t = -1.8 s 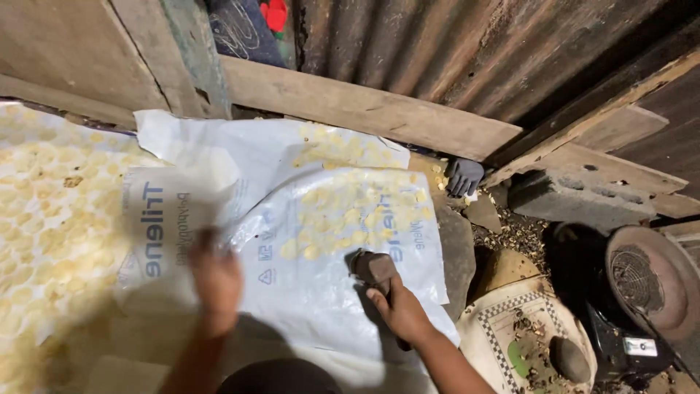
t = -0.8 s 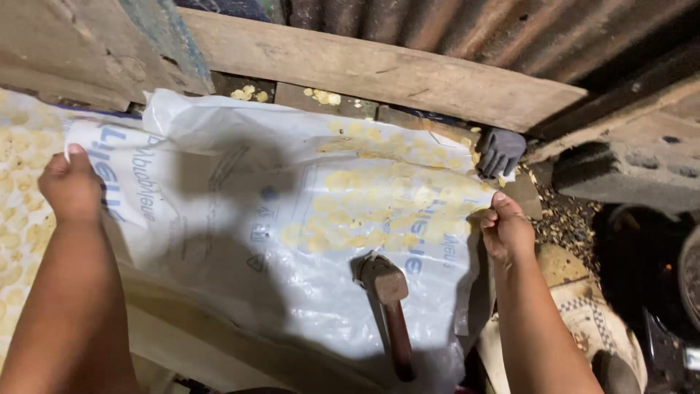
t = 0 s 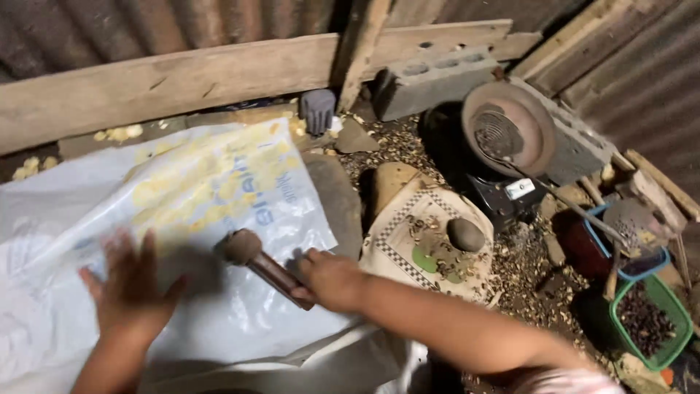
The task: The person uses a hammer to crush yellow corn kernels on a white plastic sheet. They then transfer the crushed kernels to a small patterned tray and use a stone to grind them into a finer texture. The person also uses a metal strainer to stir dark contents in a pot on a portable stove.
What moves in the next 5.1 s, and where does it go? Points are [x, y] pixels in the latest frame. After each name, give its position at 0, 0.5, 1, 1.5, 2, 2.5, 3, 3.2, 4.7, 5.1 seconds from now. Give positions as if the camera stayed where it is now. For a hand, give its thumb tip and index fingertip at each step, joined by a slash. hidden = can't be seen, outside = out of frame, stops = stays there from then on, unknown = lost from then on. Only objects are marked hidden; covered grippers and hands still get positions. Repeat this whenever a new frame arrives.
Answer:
wooden-handled hammer: [262, 266] [293, 266] stops
white printed plastic sheet: [153, 246] [192, 212] stops
wire strainer with metal handle: [505, 144] [538, 146] [558, 149] [557, 151] [561, 120] [526, 123] [551, 150] [564, 151] [568, 161] [568, 161]
perforated metal skimmer: [629, 232] [629, 232] [629, 232] [643, 225] [550, 129] [552, 139] [555, 122] [557, 124] [688, 338] [685, 335]
left hand: [185, 287]/[148, 240] [228, 344]/[238, 303] [525, 238]/[508, 246] [551, 209]/[551, 220] [521, 190]/[517, 200] [489, 186]/[481, 202] [518, 194]/[509, 208] [530, 190]/[507, 206] [508, 346]/[515, 367] [498, 192]/[504, 204]
right hand: [307, 292]/[303, 263] [605, 217]/[613, 233] [594, 237]/[599, 240] [642, 279]/[639, 281] [582, 199]/[579, 185] [599, 208]/[590, 200] [590, 219]/[596, 189] [597, 228]/[602, 197] outside/[668, 385] outside/[667, 392]

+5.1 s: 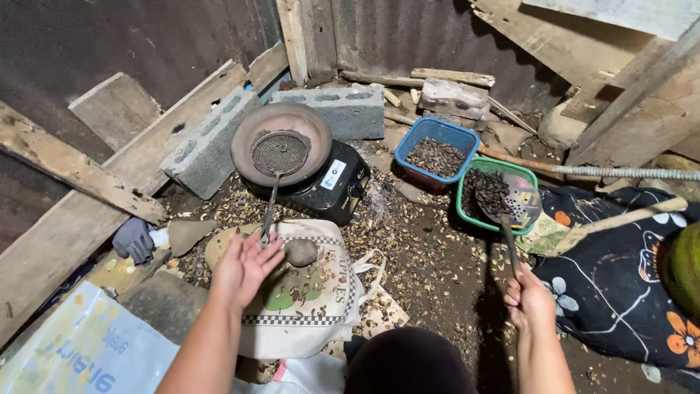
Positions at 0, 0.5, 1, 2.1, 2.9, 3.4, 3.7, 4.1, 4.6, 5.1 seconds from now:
wire strainer with metal handle: [279, 162] [267, 160] [248, 122] [219, 116] [256, 139] [256, 145] [247, 139] [250, 143] [237, 142] [237, 142]
perforated metal skimmer: [509, 204] [447, 148] [314, 115] [272, 131] [435, 125] [438, 137] stops
round grey stone: [301, 252] [301, 252] [301, 252] [301, 252] [301, 252] [301, 252] [301, 252] [301, 252] [290, 251] [302, 216]
cloth with checkered border and green print: [293, 288] [293, 288] [293, 288] [293, 288] [293, 288] [293, 288] [293, 288] [293, 288] [292, 288] [292, 273]
left hand: [231, 235]/[259, 231] [254, 219]/[273, 223] [216, 201]/[240, 209] [176, 202]/[205, 209] [260, 217]/[265, 221] [281, 278]/[286, 272] [226, 296]/[214, 285] [231, 311]/[208, 299] [240, 296]/[232, 293] [251, 265]/[244, 241]
right hand: [521, 275]/[519, 263] [494, 227]/[485, 214] [345, 165]/[348, 156] [323, 181]/[318, 168] [415, 173]/[444, 158] [312, 201]/[308, 195] [326, 201]/[321, 188] [331, 197]/[326, 185] [283, 264]/[269, 242] [290, 233]/[280, 197]

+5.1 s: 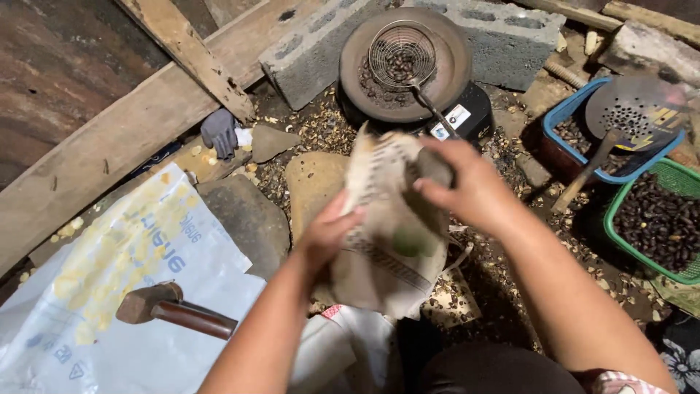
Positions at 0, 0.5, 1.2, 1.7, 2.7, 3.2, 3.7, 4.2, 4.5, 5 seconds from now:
wire strainer with metal handle: [405, 66] [415, 63] [410, 72] [409, 61] [434, 156] [409, 57] stops
round grey stone: [434, 173] [373, 244] [385, 265] [383, 261] [383, 261] [383, 261] [434, 224] [408, 213] [417, 203] [391, 177]
cloth with checkered border and green print: [392, 224] [373, 234] stops
left hand: [368, 210]/[363, 178] [352, 230]/[354, 227] [383, 287]/[389, 249] [369, 228]/[351, 204] [374, 237]/[369, 198] [357, 227]/[353, 222] [381, 194]/[382, 188] [384, 209]/[382, 205] [379, 208]/[378, 194] [364, 216]/[364, 204]
right hand: [420, 190]/[421, 143] [440, 140]/[451, 119] [473, 151]/[464, 146] [477, 162]/[474, 150] [521, 214]/[509, 191] [370, 208]/[370, 205] [413, 219]/[417, 204] [394, 218]/[395, 195] [405, 207]/[410, 189] [381, 180]/[389, 160]

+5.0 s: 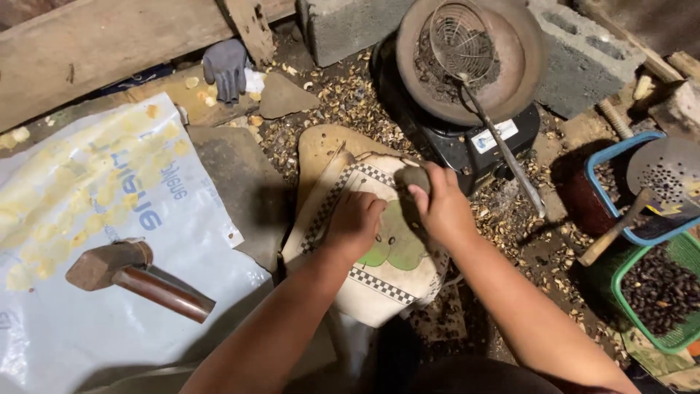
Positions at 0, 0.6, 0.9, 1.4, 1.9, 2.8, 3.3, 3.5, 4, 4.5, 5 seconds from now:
round grey stone: [412, 182] [416, 190] [392, 217] [396, 213] [388, 199] [373, 192] [384, 204] [401, 244] [400, 241] [394, 231] [393, 234]
left hand: [379, 221]/[383, 208] [373, 221]/[376, 210] [367, 218]/[372, 204] [372, 214]/[370, 206] [359, 210]/[356, 202] [360, 235]/[342, 199] [354, 234]/[343, 204] [365, 259]/[342, 215] [371, 271]/[348, 217] stops
right hand: [412, 187]/[423, 166] [411, 202]/[422, 184] [388, 233]/[389, 208] [393, 230]/[399, 207] [385, 210]/[388, 186] [370, 203]/[373, 179] [381, 221]/[384, 197] [398, 264]/[400, 238] [398, 262]/[398, 236] [387, 245]/[392, 225] [390, 255]/[386, 226]

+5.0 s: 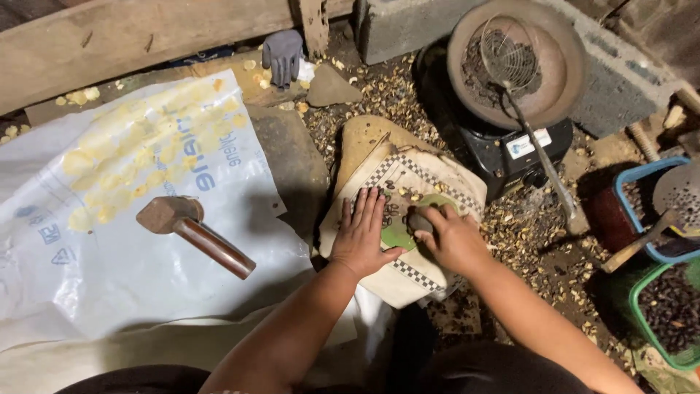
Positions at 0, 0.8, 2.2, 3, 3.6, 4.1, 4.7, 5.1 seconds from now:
round grey stone: [421, 221] [408, 216] [448, 221] [425, 247] [471, 231] [467, 238] [481, 228] [479, 230]
left hand: [403, 252]/[381, 197] [401, 232]/[376, 190] [409, 263]/[401, 218] [402, 257]/[384, 209] [399, 219]/[399, 207] [443, 238]/[441, 220] [407, 242]/[398, 208] [403, 222]/[399, 212]
right hand: [421, 236]/[420, 209] [410, 232]/[409, 207] [445, 225]/[457, 212] [420, 254]/[430, 235] [467, 238]/[479, 220] [462, 245]/[474, 227] [475, 224]/[487, 211] [475, 227]/[486, 220]

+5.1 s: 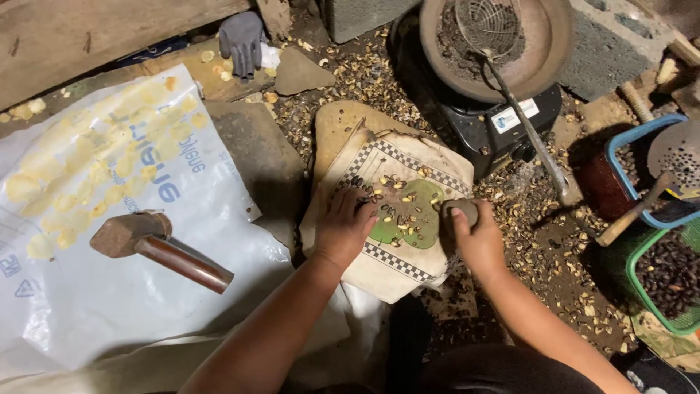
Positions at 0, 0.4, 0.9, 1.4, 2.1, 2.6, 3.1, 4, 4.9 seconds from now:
round grey stone: [460, 213] [434, 207] [422, 235] [437, 224] [483, 231] hidden hidden hidden hidden
left hand: [380, 213]/[374, 204] [422, 231]/[420, 218] [388, 253]/[378, 206] [392, 253]/[379, 207] [389, 247]/[379, 205] [386, 247]/[378, 209] [383, 247]/[379, 210] [390, 177]/[388, 177] [348, 195]/[350, 199]
right hand: [456, 211]/[468, 202] [430, 218]/[437, 193] [415, 249]/[415, 224] [433, 232]/[444, 211] [486, 225]/[500, 224] [435, 206]/[434, 199] [418, 176]/[422, 171] [409, 208]/[411, 203] [405, 223]/[404, 214]

